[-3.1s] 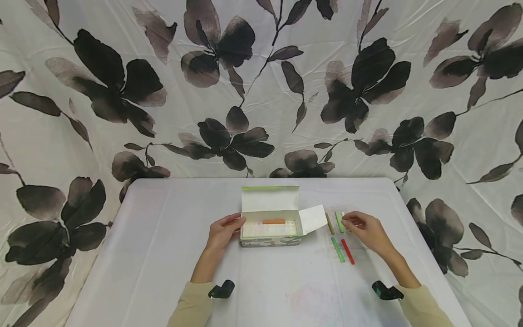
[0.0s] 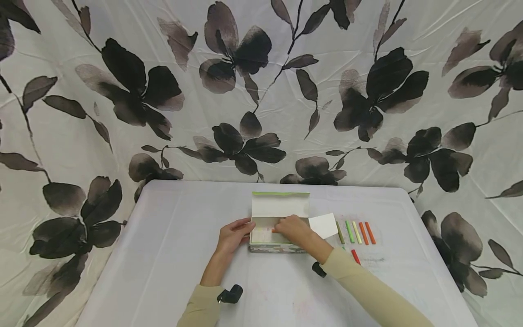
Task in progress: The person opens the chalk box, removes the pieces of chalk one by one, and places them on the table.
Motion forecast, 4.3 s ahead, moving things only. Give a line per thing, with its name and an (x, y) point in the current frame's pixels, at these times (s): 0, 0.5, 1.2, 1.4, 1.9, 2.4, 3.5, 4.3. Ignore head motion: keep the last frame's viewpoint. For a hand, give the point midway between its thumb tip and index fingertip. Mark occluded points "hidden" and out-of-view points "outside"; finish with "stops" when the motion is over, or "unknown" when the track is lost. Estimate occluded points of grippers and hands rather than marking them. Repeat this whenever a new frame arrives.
orange chalk stick: (276, 230) (280, 231) (295, 220) (307, 218) (333, 218) (355, 230) (367, 261) (367, 257)
right hand: (273, 232) (273, 233) (287, 221) (298, 217) (324, 216) (345, 228) (355, 258) (352, 229)

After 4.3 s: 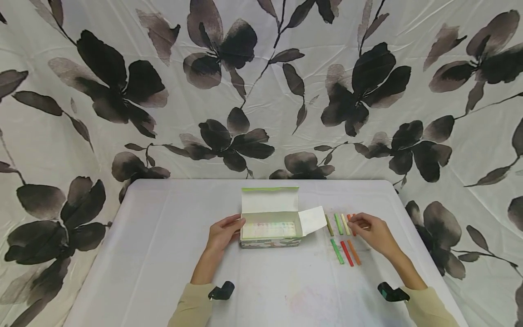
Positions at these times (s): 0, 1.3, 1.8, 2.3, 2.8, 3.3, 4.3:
lime green chalk stick: hidden hidden hidden hidden hidden (278, 228) (320, 214)
right hand: (340, 222) (285, 212) (269, 227) (268, 235) (268, 236) (266, 225) (310, 205)

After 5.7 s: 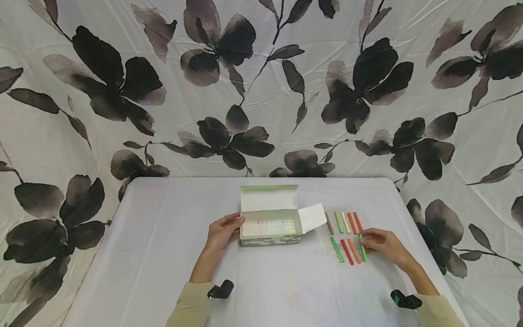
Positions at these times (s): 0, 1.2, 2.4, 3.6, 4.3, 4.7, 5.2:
right hand: (351, 236) (343, 217) (292, 205) (270, 233) (271, 236) (269, 230) (273, 216)

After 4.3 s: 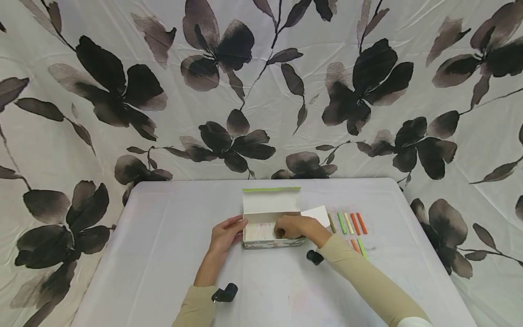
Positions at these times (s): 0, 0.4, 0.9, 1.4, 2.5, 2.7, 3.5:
olive green chalk stick: hidden (281, 227) (286, 221) (304, 210) (353, 223) (361, 231) (371, 250)
right hand: (273, 238) (271, 232) (275, 218) (294, 205) (344, 219) (352, 225) (361, 244)

